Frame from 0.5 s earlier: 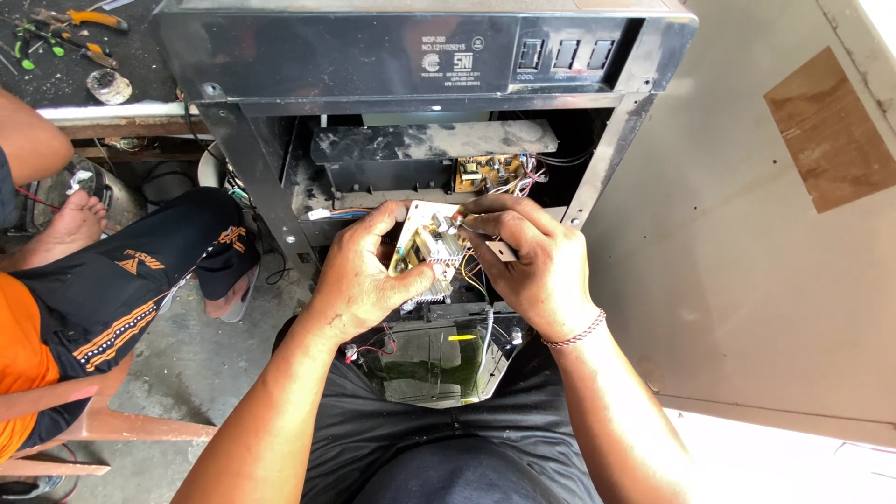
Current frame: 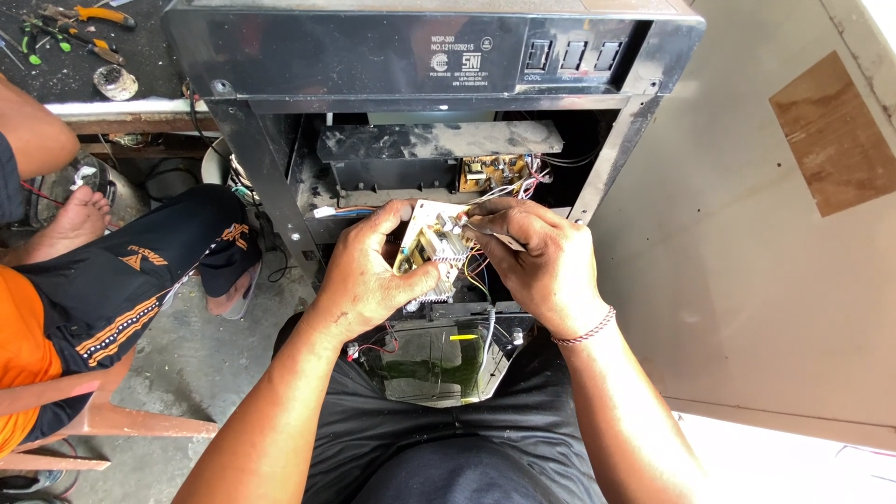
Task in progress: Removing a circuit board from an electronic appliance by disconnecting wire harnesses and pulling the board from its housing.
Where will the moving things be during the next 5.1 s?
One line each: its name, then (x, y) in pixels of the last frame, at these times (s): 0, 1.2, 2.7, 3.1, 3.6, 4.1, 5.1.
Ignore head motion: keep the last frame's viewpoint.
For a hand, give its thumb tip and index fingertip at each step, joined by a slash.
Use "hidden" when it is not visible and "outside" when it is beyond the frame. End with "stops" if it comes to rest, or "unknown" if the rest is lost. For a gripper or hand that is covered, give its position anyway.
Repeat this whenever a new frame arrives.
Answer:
wire harness with white connector: (463, 221) (457, 223) (458, 220) (458, 219) (458, 219) (458, 216) (494, 183)
left hand: (445, 268)/(431, 223) (436, 270)/(416, 179) (440, 260)/(413, 173) stops
right hand: (476, 227)/(476, 231) (465, 227)/(463, 226) (458, 227)/(460, 221) (461, 225)/(466, 226) (458, 222)/(463, 225) (463, 222)/(474, 218) (502, 191)/(505, 178)

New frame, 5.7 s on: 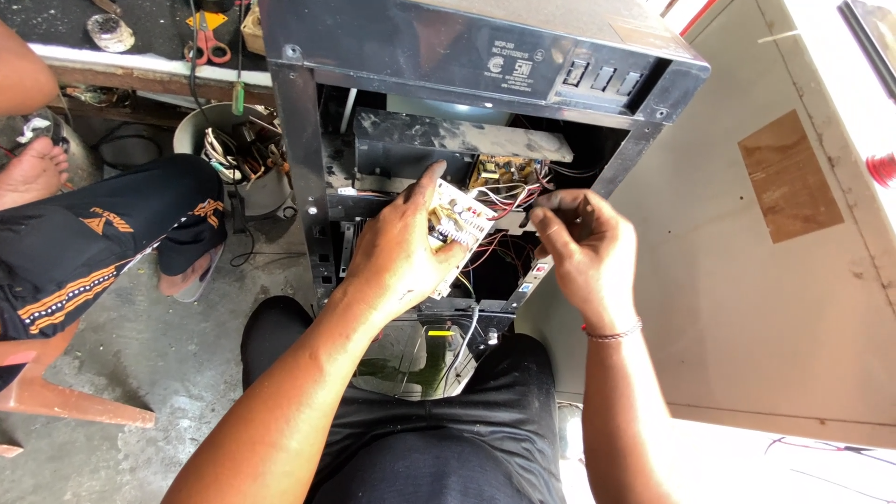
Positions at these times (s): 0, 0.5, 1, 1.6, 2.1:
right hand: (538, 214)/(539, 204) (507, 224)/(508, 212) (534, 226)/(537, 220) (532, 225)/(536, 210) (523, 221)/(528, 201)

